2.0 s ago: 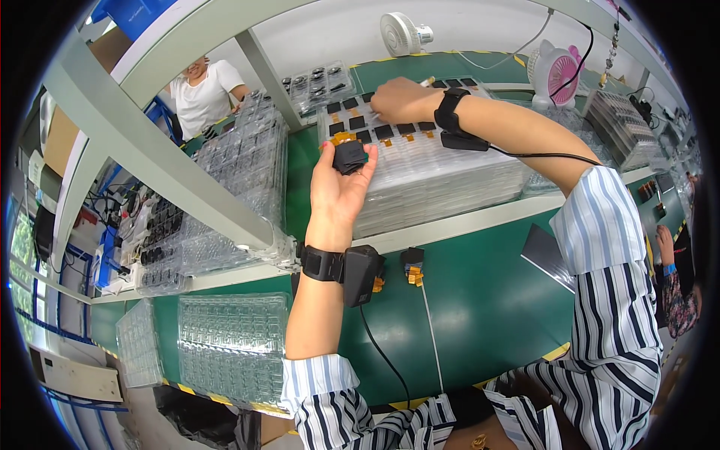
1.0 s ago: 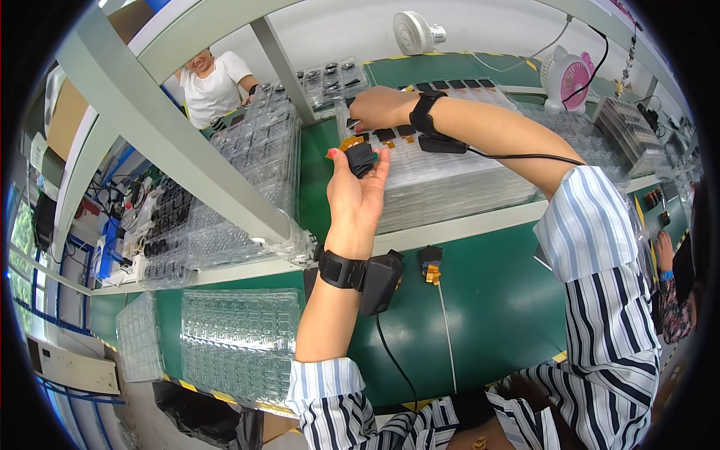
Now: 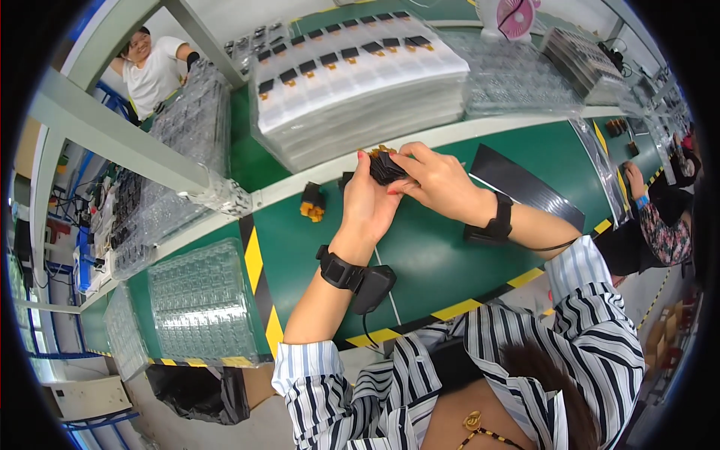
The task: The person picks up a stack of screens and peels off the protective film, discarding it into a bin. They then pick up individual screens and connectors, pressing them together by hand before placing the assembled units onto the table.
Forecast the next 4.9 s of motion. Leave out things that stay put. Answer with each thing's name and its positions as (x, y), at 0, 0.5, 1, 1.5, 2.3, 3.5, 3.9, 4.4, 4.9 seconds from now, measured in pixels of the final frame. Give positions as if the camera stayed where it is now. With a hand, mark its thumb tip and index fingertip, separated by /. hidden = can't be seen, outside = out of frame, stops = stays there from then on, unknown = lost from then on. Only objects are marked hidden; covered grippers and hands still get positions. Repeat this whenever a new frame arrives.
stack of black screens with orange flex cables: (386, 166) (414, 184) (415, 182) (421, 182) (415, 190) stops
left hand: (361, 151)/(387, 151) (401, 182)/(412, 174) (403, 195)/(382, 171) (417, 201)/(407, 149) (400, 205)/(399, 160) (415, 202)/(421, 167) (414, 203)/(416, 178) (409, 206)/(409, 175) (415, 213)/(412, 167)
right hand: (396, 190)/(395, 158) (415, 204)/(420, 177) (422, 195)/(420, 171) (425, 198)/(422, 168) (422, 204)/(420, 173) (433, 195)/(426, 179) (441, 204)/(433, 200) (434, 201)/(432, 189) (435, 201)/(433, 188)

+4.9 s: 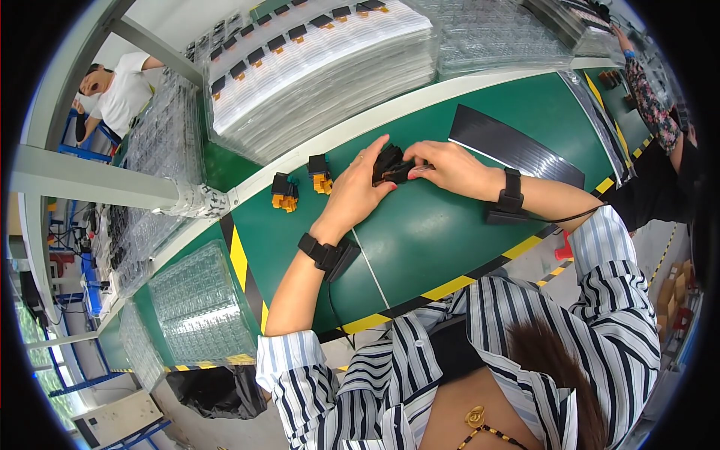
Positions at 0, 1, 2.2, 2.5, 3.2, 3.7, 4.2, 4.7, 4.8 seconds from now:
left hand: (395, 187)/(385, 138) (390, 192)/(377, 132) (393, 177)/(378, 127) (392, 177)/(381, 127) (390, 171)/(381, 120) (393, 172)/(383, 121) (396, 171)/(382, 118) (371, 179)/(364, 146) (372, 175)/(368, 151)
right hand: (415, 172)/(411, 158) (413, 177)/(397, 152) (412, 158)/(406, 145) (413, 156)/(410, 150) (405, 168)/(390, 131) (414, 158)/(408, 138) (412, 161)/(397, 137) (407, 166)/(394, 143) (405, 167)/(392, 144)

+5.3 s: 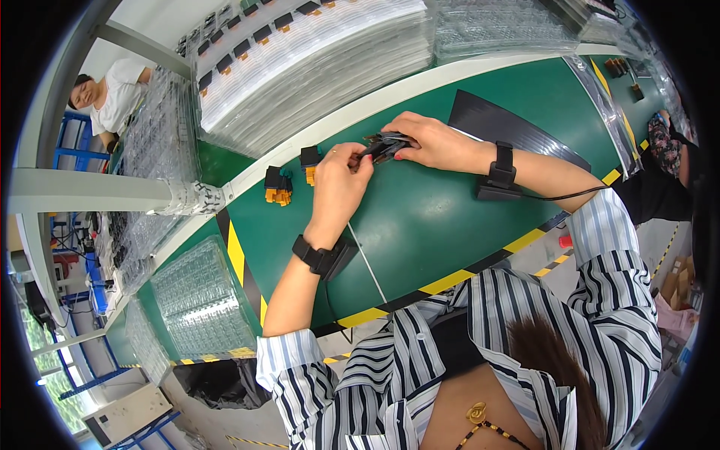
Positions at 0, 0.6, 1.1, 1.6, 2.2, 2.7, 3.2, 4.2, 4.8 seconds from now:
stack of black screens with orange flex cables: (385, 146) (388, 142) (387, 141) (383, 133) (365, 135) (354, 142) (348, 136) (374, 164) (360, 154)
thin metal stick tool: hidden hidden hidden (399, 123) (407, 124) (381, 121) (400, 132) hidden hidden
left hand: (368, 157)/(362, 150) (371, 140)/(369, 129) (389, 155)/(378, 113) (386, 152)/(373, 109) (374, 149)/(347, 115) (366, 154)/(330, 124) (367, 152)/(325, 127) (381, 206)/(357, 183) (359, 180)/(343, 158)
right hand: (401, 155)/(387, 131) (402, 151)/(388, 118) (406, 151)/(392, 119) (389, 144)/(376, 118) (367, 136)/(368, 129) (344, 140)/(354, 134) (365, 123)/(373, 134) (424, 180)/(407, 155) (382, 160)/(364, 140)

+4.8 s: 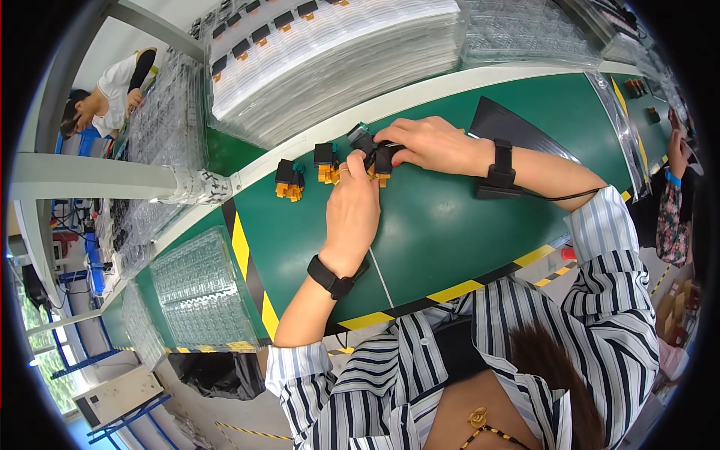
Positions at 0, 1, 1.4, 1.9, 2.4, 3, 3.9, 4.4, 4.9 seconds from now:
stack of black screens with orange flex cables: (377, 154) (364, 145) (369, 145) (379, 160) stops
stack of black screens with orange flex cables: hidden hidden hidden hidden hidden (222, 76) (247, 48) (224, 38) (239, 46)
thin metal stick tool: hidden hidden (377, 112) (376, 114) outside outside outside outside outside
left hand: (374, 181)/(360, 157) (371, 167)/(356, 142) (366, 163)/(350, 137) (367, 182)/(348, 139) (154, 135)/(151, 123) (213, 82)/(213, 70) (247, 55)/(242, 47) (235, 35)/(233, 30) (240, 36)/(250, 27)
right hand: (398, 163)/(382, 140) (373, 145)/(344, 126) (371, 136)/(355, 117) (373, 137)/(364, 114) outside outside outside outside outside

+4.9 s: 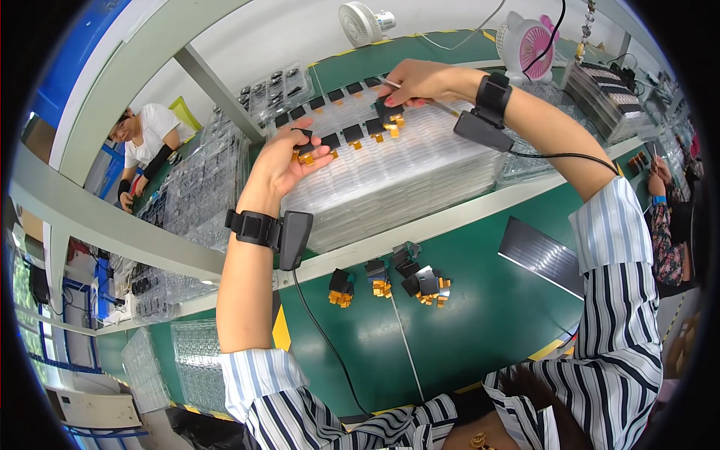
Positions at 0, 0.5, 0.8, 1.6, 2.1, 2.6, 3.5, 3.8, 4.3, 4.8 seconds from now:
stack of black screens with orange flex cables: (304, 145) (300, 151) (296, 155) (297, 155) (298, 153) (297, 159) (299, 161) (298, 161) (296, 160) (321, 148)
small bunch of black screens: (389, 110) (349, 121) (349, 132) (340, 141) (340, 141) (342, 135) (329, 140) (328, 143) (335, 126) hidden
thin metal stick tool: (422, 98) (382, 103) (348, 114) (343, 88) hidden hidden hidden hidden hidden hidden
left hand: (307, 136)/(314, 125) (296, 133)/(305, 129) (290, 138)/(301, 135) (289, 136)/(302, 131) (284, 134)/(304, 128) (282, 141)/(297, 139) (282, 143)/(300, 141) unknown
right hand: (387, 108)/(387, 109) (346, 113)/(349, 113) (347, 131)/(349, 126) (338, 110)/(332, 101) (316, 137)/(312, 117) (345, 133)/(337, 117) (340, 142)/(319, 143) (340, 146)/(308, 149) (343, 132)/(335, 126) (328, 142)/(322, 127)

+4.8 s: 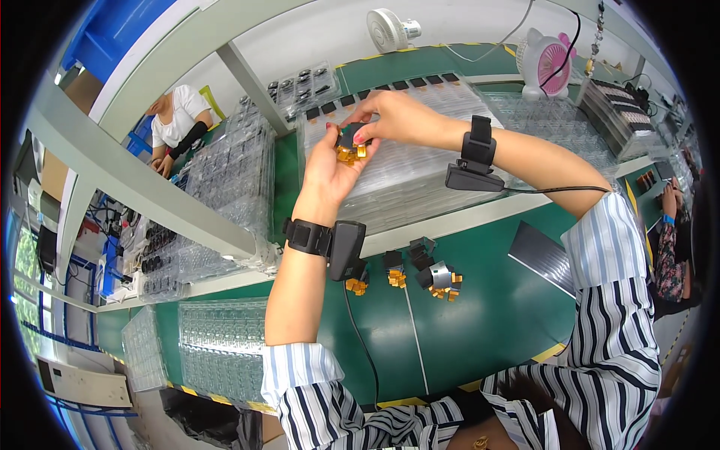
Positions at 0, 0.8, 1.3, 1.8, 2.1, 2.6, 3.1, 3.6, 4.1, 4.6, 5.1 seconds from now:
stack of black screens with orange flex cables: (350, 142) (368, 147) (372, 148) (375, 149) (375, 150) (379, 149) (384, 148) (388, 148) (385, 147) (365, 154) (370, 142)
small bunch of black screens: hidden (446, 78) (432, 83) (419, 80) (405, 82) (386, 89) (370, 94) (354, 96) (334, 103) (295, 130) (311, 89)
thin metal stick tool: hidden hidden hidden (460, 80) (441, 79) (421, 81) (405, 84) (390, 83) (371, 89) hidden hidden
left hand: (328, 123)/(357, 119) (364, 120)/(370, 129) (366, 119)/(374, 131) (371, 120)/(378, 132) (370, 120)/(378, 133) (375, 120)/(382, 133) (380, 119)/(386, 130) (381, 117)/(387, 131) (380, 117)/(386, 130) (366, 126)/(375, 134) (362, 112)/(377, 124)
right hand: (357, 136)/(352, 123) (448, 82)/(441, 78) (432, 83)/(425, 80) (420, 80)/(416, 78) (405, 83)/(403, 82) (383, 87)/(382, 86) (369, 96)/(371, 95) (352, 98)/(351, 95) (331, 106)/(329, 104) (304, 122)/(313, 119) (317, 76)/(324, 69)

